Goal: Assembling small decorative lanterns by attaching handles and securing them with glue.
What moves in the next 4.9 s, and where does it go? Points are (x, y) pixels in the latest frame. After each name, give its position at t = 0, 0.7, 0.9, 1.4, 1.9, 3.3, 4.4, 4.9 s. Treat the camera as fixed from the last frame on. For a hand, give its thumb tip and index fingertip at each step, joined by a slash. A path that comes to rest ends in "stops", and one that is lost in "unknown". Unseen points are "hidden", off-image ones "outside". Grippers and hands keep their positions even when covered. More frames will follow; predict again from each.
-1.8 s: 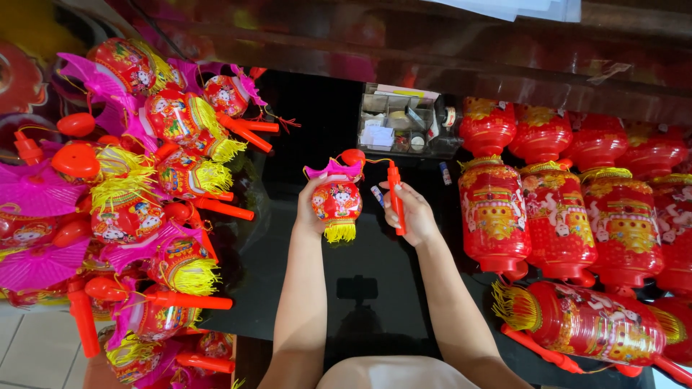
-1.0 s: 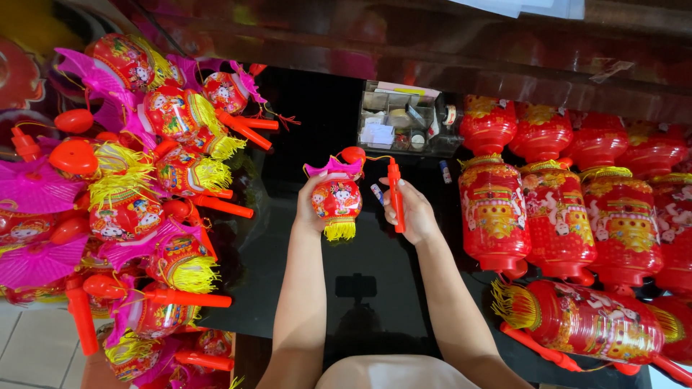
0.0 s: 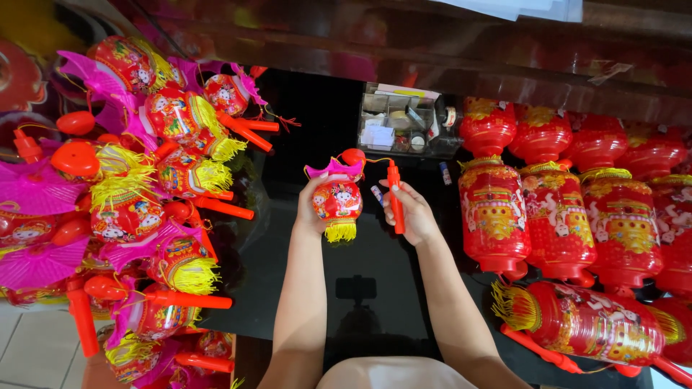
small round red lantern with pink top and yellow tassel: (337, 201) (337, 201) (338, 201) (338, 202) (359, 215) (357, 231) (350, 209) (359, 210)
red plastic lantern handle: (397, 200) (399, 200) (401, 198) (400, 197) (391, 213) (387, 224) (410, 216) (392, 224)
left hand: (327, 174)/(342, 176) (327, 172)/(343, 175) (330, 175)/(343, 177) (330, 175)/(344, 178) (349, 197)/(361, 184) (345, 212)/(362, 208) (335, 206)/(349, 194) (340, 193)/(358, 203)
right hand: (392, 187)/(382, 182) (395, 186)/(391, 174) (400, 181)/(390, 175) (402, 180)/(387, 181) (399, 191)/(393, 199) (387, 203)/(375, 204) (409, 207)/(398, 209) (393, 211)/(383, 217)

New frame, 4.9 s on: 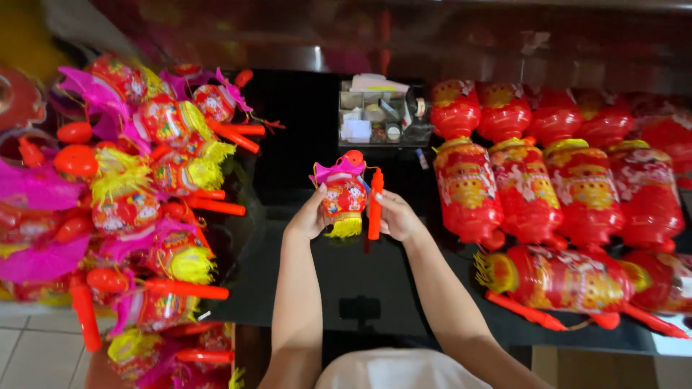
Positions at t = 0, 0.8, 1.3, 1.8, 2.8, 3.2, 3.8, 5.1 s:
small round red lantern with pink top and yellow tassel: (344, 197) (356, 242) (362, 278) (349, 233) (283, 196) stops
red plastic lantern handle: (375, 206) (394, 233) (400, 281) (406, 229) (395, 206) (386, 201) stops
left hand: (325, 182)/(343, 191) (364, 268)/(362, 225) (356, 288)/(373, 291) (360, 257)/(342, 222) (382, 191)/(388, 175) (376, 190)/(378, 179) (369, 182)/(372, 178) (369, 177)/(366, 180)
right hand: (375, 194)/(367, 201) (386, 237)/(384, 231) (411, 303)/(390, 288) (401, 232)/(394, 219) (397, 207)/(388, 196) (390, 210)/(387, 201) (399, 206)/(404, 188) (399, 205)/(397, 192)

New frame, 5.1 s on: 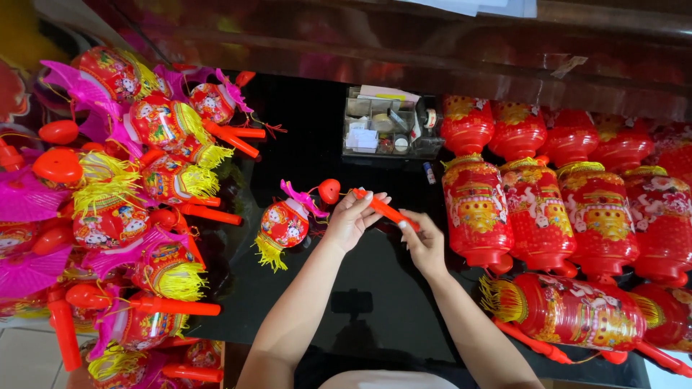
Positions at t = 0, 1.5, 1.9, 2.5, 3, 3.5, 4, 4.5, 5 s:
red plastic lantern handle: (389, 213) (344, 198) (352, 199) (367, 209) stops
blue and white battery: (429, 173) (429, 173) (429, 173) (429, 173) (429, 173) (429, 173) (413, 179) (398, 185) (397, 171)
left hand: (373, 194)/(370, 196) (338, 178)/(338, 184) (350, 181)/(348, 189) (370, 199)/(365, 207) stops
right hand: (403, 223)/(402, 209) (364, 196)/(357, 183) (381, 193)/(384, 192) (397, 172)/(395, 169) (399, 170)/(397, 168) (378, 186)/(377, 189) (399, 190)/(413, 166) (398, 188)/(403, 171) (401, 174)/(402, 156)

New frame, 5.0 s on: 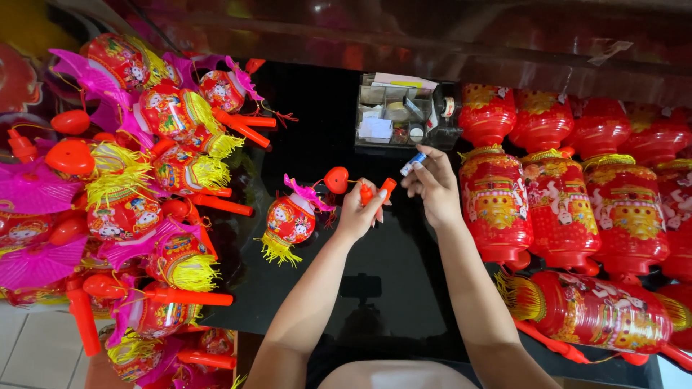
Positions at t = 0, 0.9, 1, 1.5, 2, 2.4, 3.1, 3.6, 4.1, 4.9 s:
red plastic lantern handle: (381, 200) (381, 201) (381, 202) (381, 201) (382, 201) (381, 203) (399, 182) (391, 201) stops
blue and white battery: (413, 163) (404, 175) (405, 176) (404, 176) (406, 173) (391, 183) hidden hidden hidden hidden
left hand: (384, 193)/(377, 201) (386, 194)/(377, 202) (386, 195)/(378, 203) (387, 196)/(378, 203) (387, 196)/(378, 203) (388, 197)/(377, 203) (375, 177)/(380, 185) (387, 189)/(388, 179) (384, 187)/(384, 172) (381, 182)/(380, 174)
right hand: (418, 166)/(419, 147) (402, 174)/(411, 162) (403, 174)/(412, 159) (401, 173)/(413, 165) (406, 167)/(418, 162) (391, 180)/(395, 177) (406, 173)/(401, 164) (389, 211)/(396, 197) (387, 205)/(392, 192) (384, 205)/(390, 191)

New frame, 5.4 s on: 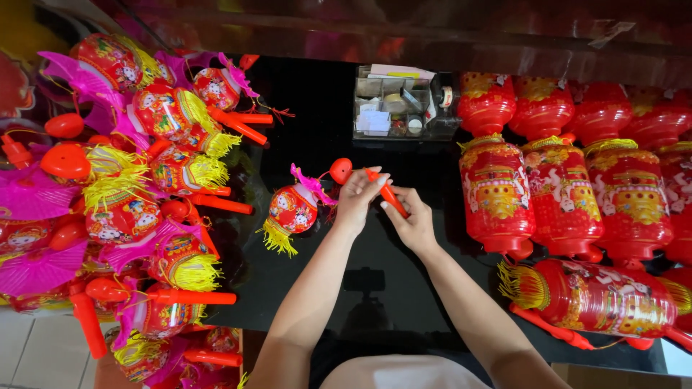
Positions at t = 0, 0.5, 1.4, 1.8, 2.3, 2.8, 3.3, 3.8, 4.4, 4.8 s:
small round red lantern with pink top and yellow tassel: (293, 209) (293, 209) (293, 209) (293, 209) (293, 209) (293, 209) (293, 209) (293, 209) (301, 189) (305, 184)
red plastic lantern handle: (390, 196) (390, 195) (390, 196) (390, 194) (390, 195) (392, 195) (393, 197) (392, 197) (395, 210) (394, 207)
right hand: (386, 204)/(392, 189) (384, 205)/(391, 191) (396, 197)/(387, 199) (388, 202)/(392, 193) (385, 207)/(392, 193) (384, 208)/(393, 191) (388, 207)/(394, 196) (386, 207)/(390, 197) (399, 196)/(390, 211) (399, 195)/(383, 209)

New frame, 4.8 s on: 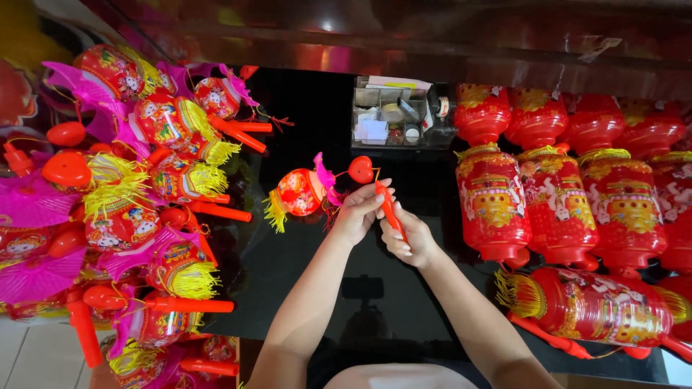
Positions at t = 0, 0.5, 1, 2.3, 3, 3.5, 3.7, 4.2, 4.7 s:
small round red lantern with pink top and yellow tassel: (302, 191) (311, 181) (320, 179) (329, 184) (346, 204) (379, 224) (375, 233) (374, 247) (373, 241)
red plastic lantern handle: (391, 214) (393, 211) (392, 217) (408, 213) (411, 216) (410, 247) (415, 250) (419, 254) (407, 236)
left hand: (383, 197)/(387, 180) (391, 200)/(396, 188) (390, 206)/(400, 195) (408, 242)/(408, 205) (358, 202)/(333, 193) (330, 217)/(376, 224) (330, 205)/(378, 222) (355, 254)/(366, 224) (354, 248)/(362, 215)
right hand: (396, 202)/(380, 215) (401, 197)/(385, 219) (402, 201)/(390, 230) (414, 197)/(402, 219) (414, 203)/(402, 205) (411, 237)/(401, 239) (413, 249)/(406, 252) (423, 258)/(408, 255) (408, 226)/(397, 224)

